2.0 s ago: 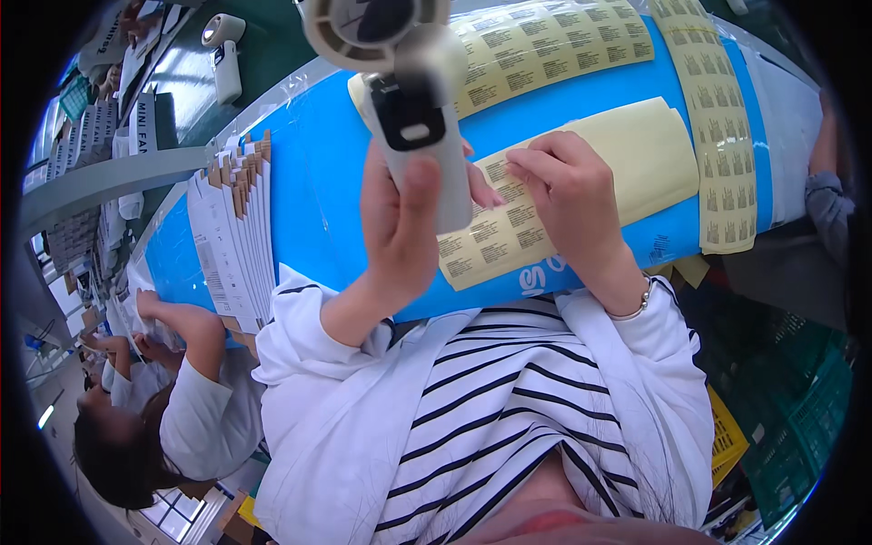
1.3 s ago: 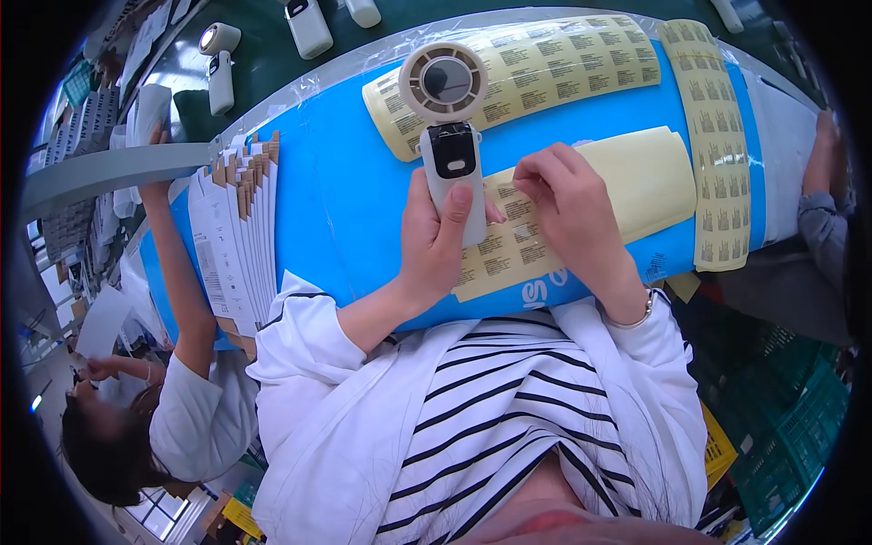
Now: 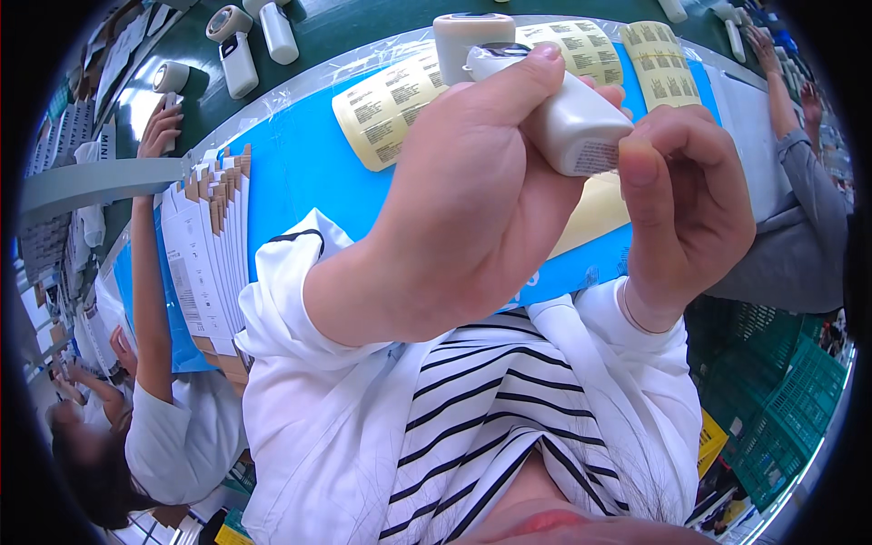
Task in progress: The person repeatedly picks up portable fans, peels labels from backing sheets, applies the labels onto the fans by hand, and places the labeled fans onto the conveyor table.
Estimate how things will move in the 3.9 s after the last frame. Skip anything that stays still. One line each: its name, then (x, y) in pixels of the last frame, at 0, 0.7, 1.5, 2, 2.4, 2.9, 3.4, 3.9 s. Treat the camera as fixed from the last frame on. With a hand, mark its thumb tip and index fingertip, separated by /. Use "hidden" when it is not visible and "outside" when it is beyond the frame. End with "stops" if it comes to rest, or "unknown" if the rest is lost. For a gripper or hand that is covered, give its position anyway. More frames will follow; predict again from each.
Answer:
white handheld fan: (538, 98) outside outside (265, 26) stops
white handheld fan: (275, 27) (275, 27) (373, 75) (461, 138) (450, 134) (613, 68) (591, 98) (580, 99)
small clear printed label: hidden (491, 214) (491, 214) (483, 211) (480, 208) (526, 191) (644, 153) (627, 146)
left hand: (519, 43)/(579, 63) outside (372, 90)/(383, 69) (458, 187)/(446, 160) (450, 184)/(436, 159) (566, 67)/(585, 82) (599, 42)/(624, 61) (570, 49)/(602, 63)
right hand: (629, 154)/(645, 135) (634, 143)/(682, 106) (518, 221)/(521, 214) (503, 213)/(503, 202) (498, 210)/(499, 202) (699, 136)/(694, 122) (678, 153)/(677, 141) (655, 144)/(663, 137)

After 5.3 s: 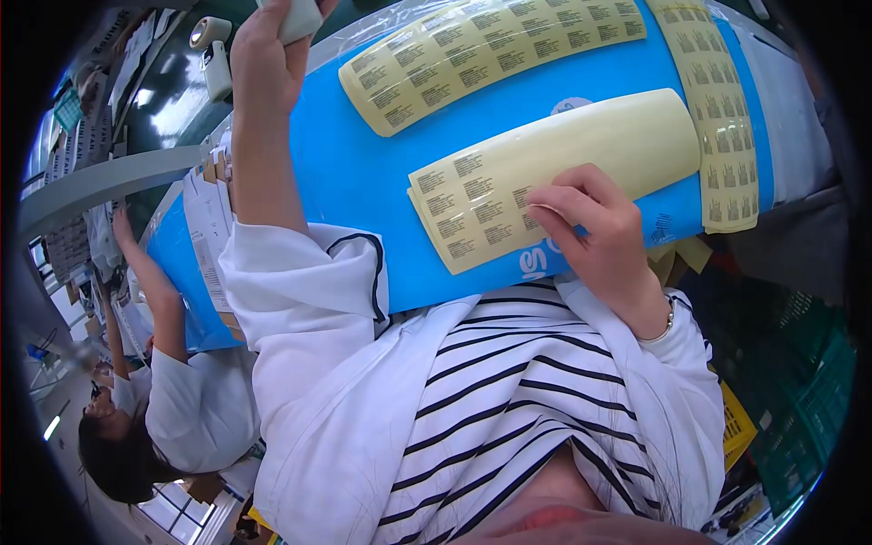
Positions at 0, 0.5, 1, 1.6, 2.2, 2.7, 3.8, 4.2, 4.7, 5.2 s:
white handheld fan: (294, 16) (492, 80) (506, 63) (597, 52) (570, 30) outside outside stops
white handheld fan: hidden hidden hidden hidden hidden hidden (498, 84) (505, 80) (505, 70) outside
small clear printed label: (525, 196) (530, 195) (608, 146) (664, 127) (637, 101) hidden hidden hidden hidden hidden
small clear printed label: (531, 221) (531, 221) (531, 221) (531, 221) (531, 221) (531, 221) (524, 221) (545, 213) (597, 194) (733, 148)
left hand: outside (500, 127)/(504, 116) (545, 114)/(543, 96) (609, 8)/(644, 32) outside/(629, 3) outside (489, 124)/(500, 115) (489, 113)/(492, 100) (497, 111)/(496, 87) outside
right hand: (542, 210)/(542, 200) (548, 195)/(545, 180) (621, 149)/(628, 132) (692, 132)/(695, 112) (653, 107)/(681, 73) (669, 98)/(700, 59) (544, 231)/(545, 218) (520, 201)/(529, 186) (638, 156)/(633, 143) (757, 143)/(759, 109)

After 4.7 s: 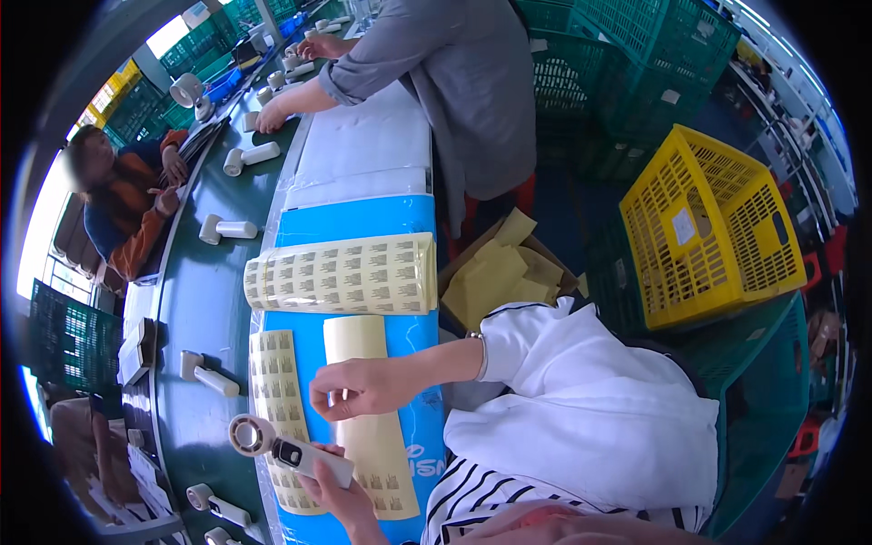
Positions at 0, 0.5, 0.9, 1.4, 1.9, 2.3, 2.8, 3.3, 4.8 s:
white handheld fan: (293, 454) (237, 469) (241, 488) (240, 495) (247, 477) (228, 497) (205, 485) outside outside
white handheld fan: (211, 376) (211, 376) (211, 376) (211, 376) (211, 376) (211, 376) (211, 376) hidden (240, 468)
small clear printed label: (327, 475) (259, 484) (259, 485) (252, 491) (253, 483) (258, 470) hidden hidden hidden
small clear printed label: (341, 487) (341, 487) (341, 487) (341, 487) (341, 487) (341, 487) (341, 487) (341, 487) (303, 479)
left hand: (318, 461)/(309, 449) (230, 460)/(244, 436) (236, 454)/(246, 432) (231, 462)/(235, 437) (232, 459)/(238, 441) (226, 449)/(235, 432) (218, 476)/(207, 492) (196, 456)/(198, 442) (204, 492)/(202, 459)
right hand: (332, 420)/(330, 414) (265, 460)/(255, 449) (269, 454)/(259, 447) (261, 456)/(254, 447) (263, 451)/(255, 440) (257, 403)/(237, 362) (321, 380)/(300, 357) (357, 470)/(349, 471) (296, 455)/(297, 455)

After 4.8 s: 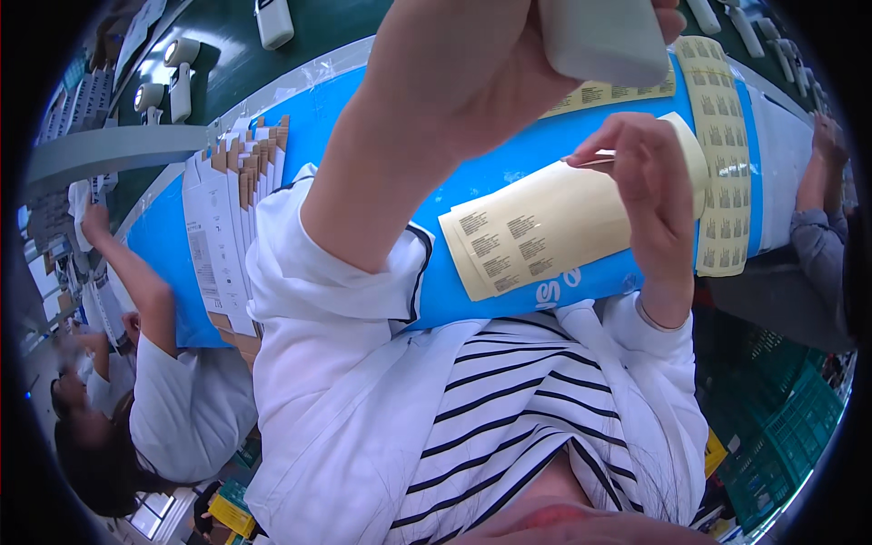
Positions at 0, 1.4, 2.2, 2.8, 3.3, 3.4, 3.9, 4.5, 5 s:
white handheld fan: (599, 34) (604, 60) outside (197, 25) stops
white handheld fan: outside outside outside outside (550, 5) (557, 8) outside hidden outside
small clear printed label: (589, 161) (663, 122) hidden hidden hidden hidden hidden hidden hidden
small clear printed label: (522, 225) (522, 225) (522, 225) (522, 225) (522, 225) (510, 219) (506, 220) (504, 234) (683, 152)
left hand: outside (610, 19)/(645, 47) outside outside outside outside outside outside outside
right hand: (625, 149)/(617, 146) (690, 122)/(693, 109) (709, 152)/(715, 127) (663, 168)/(663, 152) (540, 221)/(543, 211) (532, 222)/(533, 213) (528, 212)/(533, 206) (521, 222)/(522, 219) (709, 149)/(707, 134)

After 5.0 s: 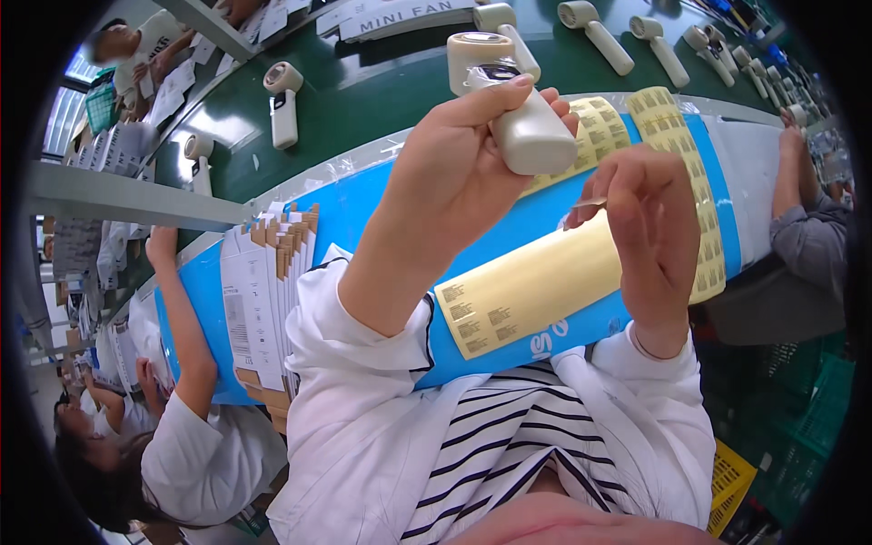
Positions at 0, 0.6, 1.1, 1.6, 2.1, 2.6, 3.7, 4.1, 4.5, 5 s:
white handheld fan: (511, 109) (497, 166) (488, 181) (489, 132) (380, 66) (279, 131) stops
white handheld fan: (512, 38) (512, 38) (512, 38) (512, 38) (512, 38) (473, 60) (605, 45) (586, 16) (618, 143) (548, 169)
yellow backing sheet with few labels: (545, 279) (545, 279) (545, 279) (545, 279) (545, 279) (545, 279) (545, 279) (598, 269) (550, 283) (550, 283)
small clear printed label: (586, 206) (568, 185) (566, 182) (554, 168) hidden hidden hidden hidden hidden hidden
small clear printed label: (499, 316) (499, 316) (499, 316) (499, 316) (499, 316) (499, 316) (497, 314) (497, 313) (641, 202) (578, 193)
left hand: (514, 75)/(543, 87) (521, 108)/(546, 119) (524, 113)/(548, 124) (508, 105)/(526, 113) (382, 87)/(365, 75) (432, 57)/(437, 65) (425, 26)/(443, 28) (421, 27)/(431, 9) (530, 96)/(566, 108) (546, 121)/(589, 136)
right hand: (614, 196)/(613, 186) (598, 176)/(595, 162) (593, 174)/(593, 160) (546, 155)/(585, 105) (638, 193)/(664, 162) (602, 239)/(612, 222) (501, 322)/(506, 319) (507, 323)/(505, 315) (648, 199)/(646, 183) (606, 189)/(608, 168)

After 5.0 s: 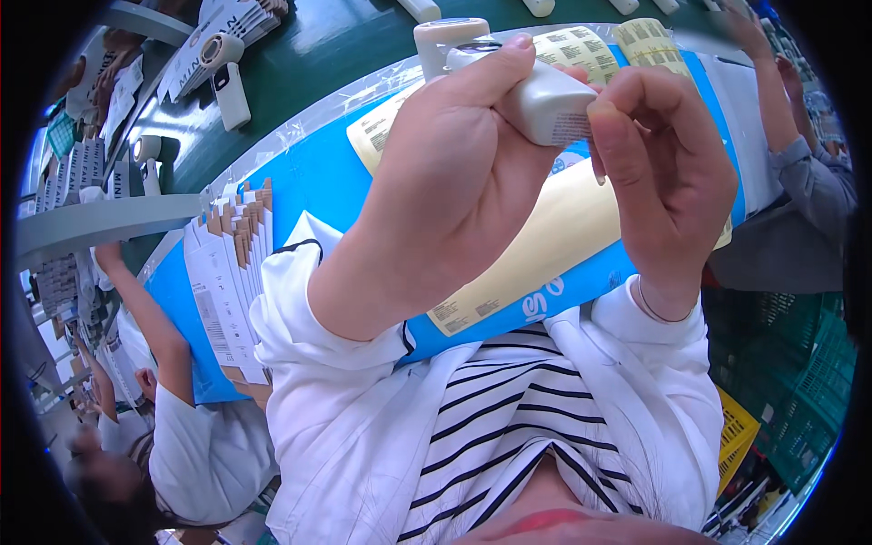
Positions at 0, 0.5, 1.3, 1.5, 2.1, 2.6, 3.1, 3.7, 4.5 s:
white handheld fan: (515, 84) (485, 101) (292, 41) (240, 83) stops
white handheld fan: (420, 8) (420, 8) (420, 8) (420, 8) (325, 117) (355, 14) outside (461, 5) hidden
yellow backing sheet with few labels: (548, 243) (548, 243) (548, 243) (548, 243) (548, 243) (548, 243) (546, 228) (518, 245) (518, 245)
small clear printed label: (486, 308) (486, 308) (486, 308) (486, 308) (486, 308) (489, 312) (498, 319) (572, 65) (490, 70)
left hand: (513, 33)/(576, 53) (509, 36)/(564, 50) (291, 41)/(261, 59) (363, 13)/(322, 34) (328, 29)/(311, 23) (300, 18)/(302, 34) outside outside unknown
right hand: (605, 122)/(606, 95) (592, 113)/(596, 87) (612, 113)/(648, 81) (583, 149)/(601, 129) (507, 303)/(509, 299) (500, 304)/(504, 295) (510, 315)/(503, 308) (596, 61)/(590, 55) (520, 60)/(540, 48)

